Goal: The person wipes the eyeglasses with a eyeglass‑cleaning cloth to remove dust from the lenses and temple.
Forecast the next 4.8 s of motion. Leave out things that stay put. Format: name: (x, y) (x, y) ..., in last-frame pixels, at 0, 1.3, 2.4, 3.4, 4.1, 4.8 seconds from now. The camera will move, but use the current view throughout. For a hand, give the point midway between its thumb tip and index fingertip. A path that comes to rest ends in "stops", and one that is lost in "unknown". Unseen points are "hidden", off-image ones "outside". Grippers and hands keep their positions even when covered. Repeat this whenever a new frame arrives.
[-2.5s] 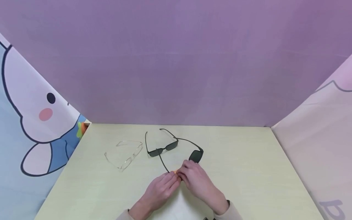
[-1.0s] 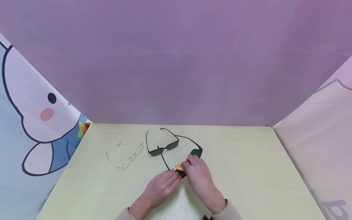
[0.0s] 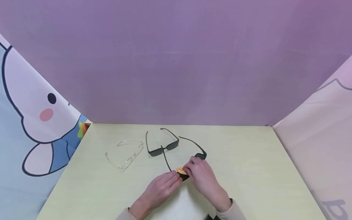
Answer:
black sunglasses with gold mirrored lenses: (193, 164) (192, 171) stops
orange cleaning cloth: (181, 170) (190, 160) (190, 164) (188, 164) (194, 157) (189, 163)
right hand: (183, 170) (193, 160) (192, 166) (191, 165) (201, 161) (192, 165)

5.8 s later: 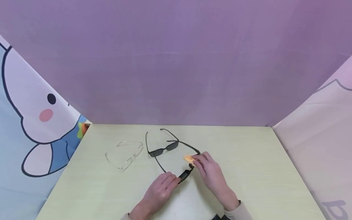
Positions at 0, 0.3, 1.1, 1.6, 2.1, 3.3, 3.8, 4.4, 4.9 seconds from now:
black sunglasses with gold mirrored lenses: (190, 169) (188, 166) (182, 161) (183, 153) (176, 149) (168, 149) (165, 145) (170, 147) (165, 146)
orange cleaning cloth: (189, 159) (193, 157) (193, 161) (189, 166) (182, 174) (174, 177) (180, 185) (174, 176) (176, 178)
left hand: (179, 182) (176, 180) (172, 175) (172, 170) (172, 168) (166, 165) (162, 165) (168, 167) (164, 164)
right hand: (192, 161) (196, 160) (197, 160) (188, 164) (181, 177) (174, 179) (179, 187) (172, 177) (174, 180)

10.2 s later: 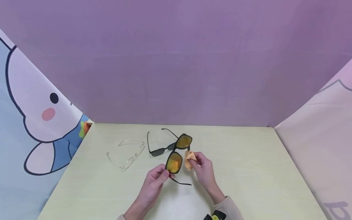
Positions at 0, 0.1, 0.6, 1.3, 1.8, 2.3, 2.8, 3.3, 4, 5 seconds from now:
black sunglasses with gold mirrored lenses: (178, 151) (179, 152) (184, 157) (179, 153) (184, 157) (181, 155) (182, 154) (187, 158) (181, 161) (180, 167)
orange cleaning cloth: (190, 159) (190, 159) (198, 151) (191, 159) (199, 152) (193, 156) (193, 158) (204, 153) (205, 154) (203, 157)
left hand: (170, 172) (170, 172) (175, 178) (170, 173) (175, 178) (174, 177) (172, 174) (174, 179) (174, 181) (174, 184)
right hand: (188, 158) (188, 159) (193, 150) (189, 160) (193, 151) (191, 155) (192, 156) (198, 152) (206, 156) (204, 159)

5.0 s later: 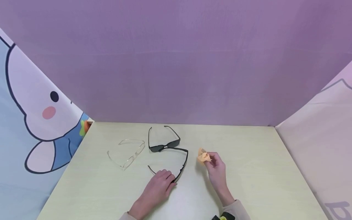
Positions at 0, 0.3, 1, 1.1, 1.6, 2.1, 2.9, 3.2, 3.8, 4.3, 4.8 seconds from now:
orange cleaning cloth: (203, 156) (203, 156) (204, 157) (204, 157) (203, 158) (202, 159) (201, 158) (199, 157) (195, 153) (181, 154) (182, 150)
black sunglasses with dark lenses: (165, 145) (165, 145) (165, 145) (165, 145) (165, 145) (165, 145) (169, 141) (175, 142) (191, 145) (187, 145) (185, 144)
left hand: (174, 183) (176, 184) (157, 158) (154, 155) (146, 148) (145, 149) (155, 150) (161, 154) (178, 165) stops
right hand: (204, 158) (203, 158) (204, 159) (204, 159) (203, 160) (202, 160) (200, 160) (201, 156) (196, 151) (182, 158) (183, 152)

